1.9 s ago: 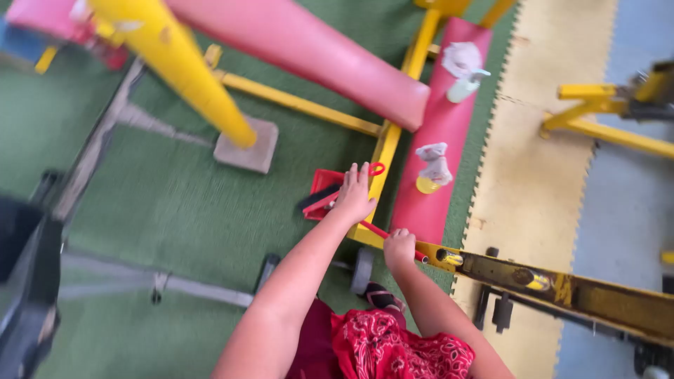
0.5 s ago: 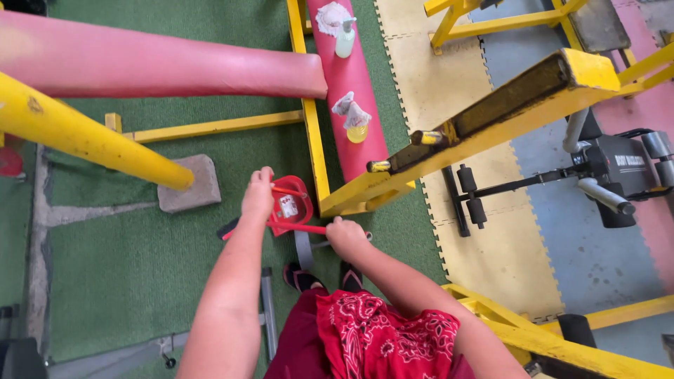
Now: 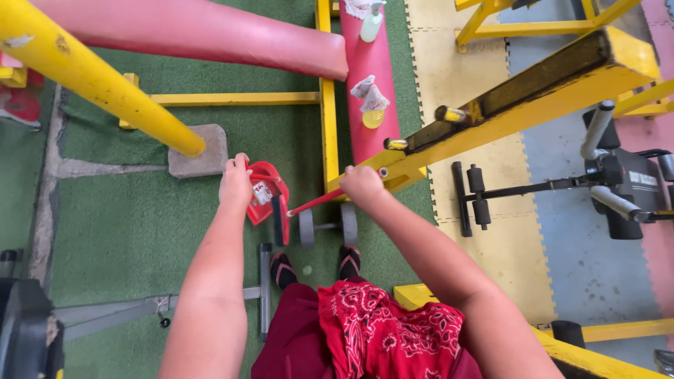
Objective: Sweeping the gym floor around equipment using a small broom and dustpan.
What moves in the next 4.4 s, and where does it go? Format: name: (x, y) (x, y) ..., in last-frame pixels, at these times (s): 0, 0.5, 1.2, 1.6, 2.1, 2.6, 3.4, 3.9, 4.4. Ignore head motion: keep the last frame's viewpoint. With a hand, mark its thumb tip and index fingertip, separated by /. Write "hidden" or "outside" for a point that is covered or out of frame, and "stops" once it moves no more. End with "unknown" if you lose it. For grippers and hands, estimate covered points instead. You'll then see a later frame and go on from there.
red long-handled dustpan: (263, 193) (227, 223) (193, 208) (202, 192) (197, 182) (197, 179) (184, 201) (120, 215) (48, 197)
small red broom with black bristles: (305, 206) (288, 180) (269, 200) (272, 171) (257, 187) (272, 153) (215, 181) (125, 178) (62, 163)
left hand: (249, 172)/(246, 161) (180, 183)/(162, 184) (144, 197)/(139, 206) (159, 215)/(156, 216) (187, 209)/(185, 218) (187, 205)/(184, 214) (132, 224)/(133, 241) (49, 226)/(55, 244) outside/(10, 237)
right hand: (354, 185)/(355, 184) (338, 179)/(339, 179) (297, 229)/(297, 234) (305, 194)/(302, 200) (272, 234)/(277, 232) (306, 187)/(308, 187) (258, 197)/(262, 199) (187, 184)/(188, 188) (110, 168)/(119, 173)

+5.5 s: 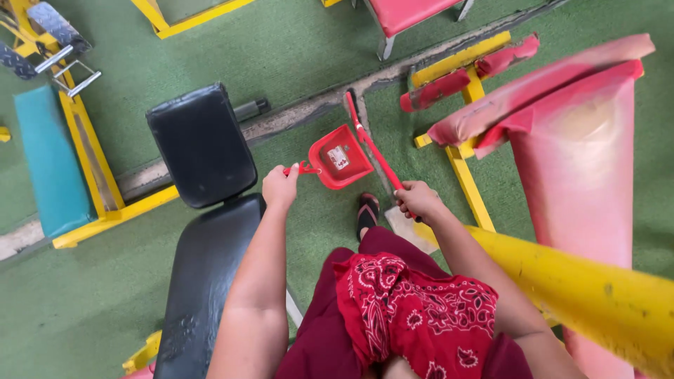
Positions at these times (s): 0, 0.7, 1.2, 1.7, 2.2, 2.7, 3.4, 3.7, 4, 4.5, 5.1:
red long-handled dustpan: (338, 159) (319, 101) (312, 91) (311, 92) (310, 89) (311, 90) (310, 94) (305, 93) (301, 93) (280, 53) outside
small red broom with black bristles: (374, 151) (376, 118) (368, 87) (334, 114) (383, 116) (364, 111) (360, 123) (378, 139) (333, 123) (312, 52) outside
left hand: (296, 164)/(287, 177) (284, 94)/(273, 109) (289, 81)/(278, 96) (291, 79)/(279, 94) (292, 80)/(281, 95) (298, 81)/(284, 94) (297, 90)/(282, 99) (300, 95)/(285, 102) (287, 92)/(273, 98) (248, 52)/(236, 60) outside/(229, 3)
right hand: (396, 195)/(396, 201) (371, 164)/(375, 164) (391, 141)/(391, 134) (343, 165)/(346, 159) (370, 160)/(376, 165) (384, 171)/(386, 162) (379, 181)/(382, 171) (365, 176)/(366, 186) (339, 162)/(337, 165) (333, 107)/(327, 107) (358, 31)/(357, 34)

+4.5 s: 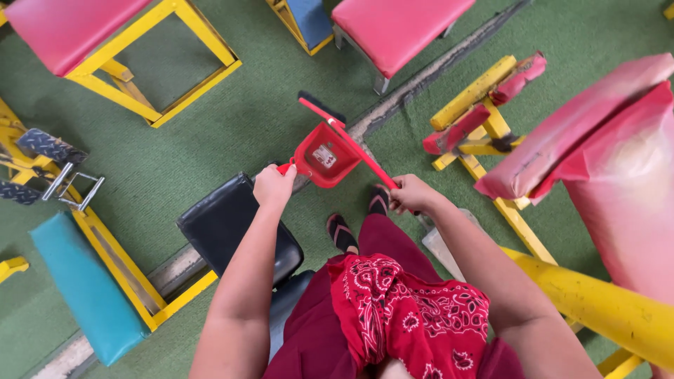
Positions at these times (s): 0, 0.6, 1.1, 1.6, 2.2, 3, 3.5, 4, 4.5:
red long-handled dustpan: (324, 156) (292, 81) (285, 67) (271, 65) (250, 69) (225, 69) (220, 66) (217, 21) outside
small red broom with black bristles: (354, 145) (360, 73) (331, 89) (351, 41) (308, 65) (288, 78) (265, 82) outside outside
left hand: (295, 166)/(281, 173) (268, 103)/(258, 117) (271, 87)/(261, 102) (263, 80)/(254, 95) (238, 83)/(230, 98) (222, 80)/(215, 93) (213, 75)/(207, 89) (200, 39)/(196, 59) (212, 8)/(212, 30)
right hand: (389, 195)/(382, 195) (381, 102)/(380, 104) (347, 129)/(350, 128) (369, 77)/(368, 77) (344, 100)/(342, 97) (328, 109)/(325, 105) (291, 120)/(292, 122) (278, 29)/(273, 31) outside

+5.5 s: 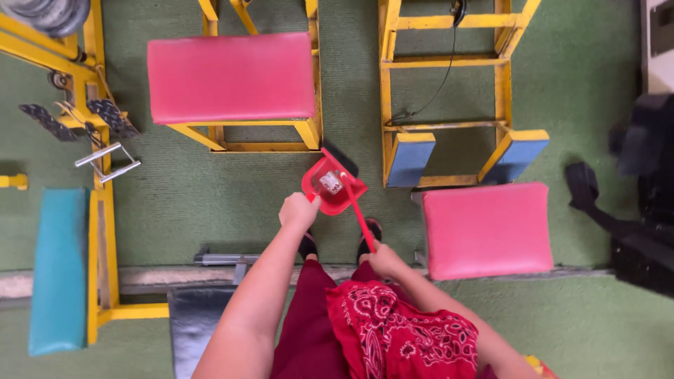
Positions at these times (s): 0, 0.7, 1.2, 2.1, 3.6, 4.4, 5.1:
red long-handled dustpan: (332, 184) (319, 186) (335, 160) (356, 102) (352, 71) (352, 4) outside
small red broom with black bristles: (354, 203) (342, 206) (361, 150) (380, 75) (373, 89) outside outside
left hand: (319, 198)/(307, 204) (311, 195)/(299, 202) (318, 177)/(307, 190) (348, 131)/(344, 151) (353, 99)/(356, 111) (350, 28)/(352, 41) outside
right hand: (364, 258)/(367, 240) (354, 259)/(351, 251) (382, 211)/(378, 203) (405, 118)/(400, 113) (418, 138)/(407, 129) (404, 38)/(400, 40) outside

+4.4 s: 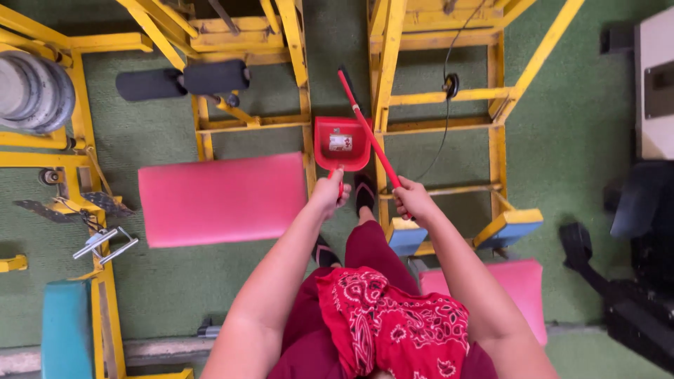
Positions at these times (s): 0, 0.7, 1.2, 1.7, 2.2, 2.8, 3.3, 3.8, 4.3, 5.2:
red long-handled dustpan: (341, 144) (343, 85) (344, 77) (346, 81) (344, 81) (345, 83) (342, 86) (344, 88) (348, 110) (354, 219)
small red broom with black bristles: (371, 135) (367, 18) (373, 86) (371, 25) (369, 94) (370, 48) (379, 92) (366, 71) (378, 139) (382, 236)
left hand: (340, 169)/(343, 179) (351, 111)/(355, 124) (352, 102)/(356, 116) (353, 104)/(357, 117) (350, 103)/(355, 117) (350, 103)/(354, 117) (352, 102)/(357, 115) (349, 108)/(352, 122) (353, 141)/(357, 156) (343, 229)/(336, 246)
right hand: (394, 191)/(390, 185) (391, 65)/(383, 64) (413, 133)/(407, 119) (401, 69)/(397, 62) (409, 136)/(403, 120) (397, 84)/(388, 78) (436, 116)/(426, 108) (393, 118)/(388, 110) (418, 179)/(410, 169) (395, 303)/(396, 283)

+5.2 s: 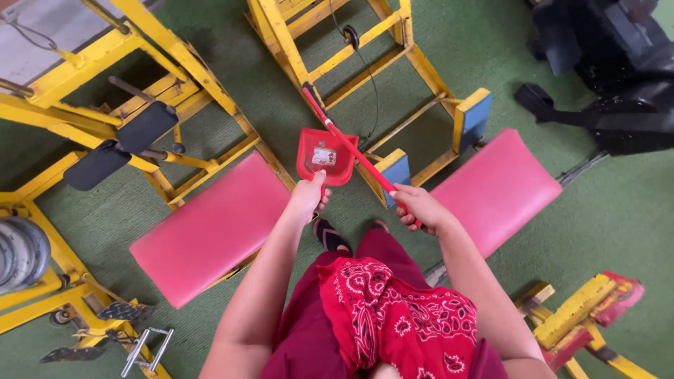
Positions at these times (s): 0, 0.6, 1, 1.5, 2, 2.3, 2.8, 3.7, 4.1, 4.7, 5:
red long-handled dustpan: (325, 157) (351, 191) (359, 226) (356, 250) (363, 261) (376, 260) (378, 257) (383, 253) (388, 254) (384, 260) (378, 259)
small red broom with black bristles: (352, 149) (388, 196) (400, 235) (381, 267) (414, 329) (435, 325) (383, 305) (409, 312) (428, 289) (407, 329) (412, 319)
left hand: (322, 171)/(326, 189) (342, 210)/(340, 227) (340, 229)/(334, 243) (336, 245)/(325, 252) (353, 260)/(341, 264) (361, 256)/(348, 264) (366, 249)/(351, 260) (369, 246)/(355, 255) (370, 249)/(354, 258) (376, 244)/(360, 252) (365, 241)/(351, 245)
right hand: (394, 193)/(389, 182) (427, 253)/(419, 235) (429, 284)/(425, 262) (390, 325)/(393, 306) outside/(413, 377) (413, 362)/(413, 358) (366, 359)/(374, 344) (404, 372)/(409, 354) (422, 334)/(421, 328) outside/(399, 366) (377, 355)/(378, 349)

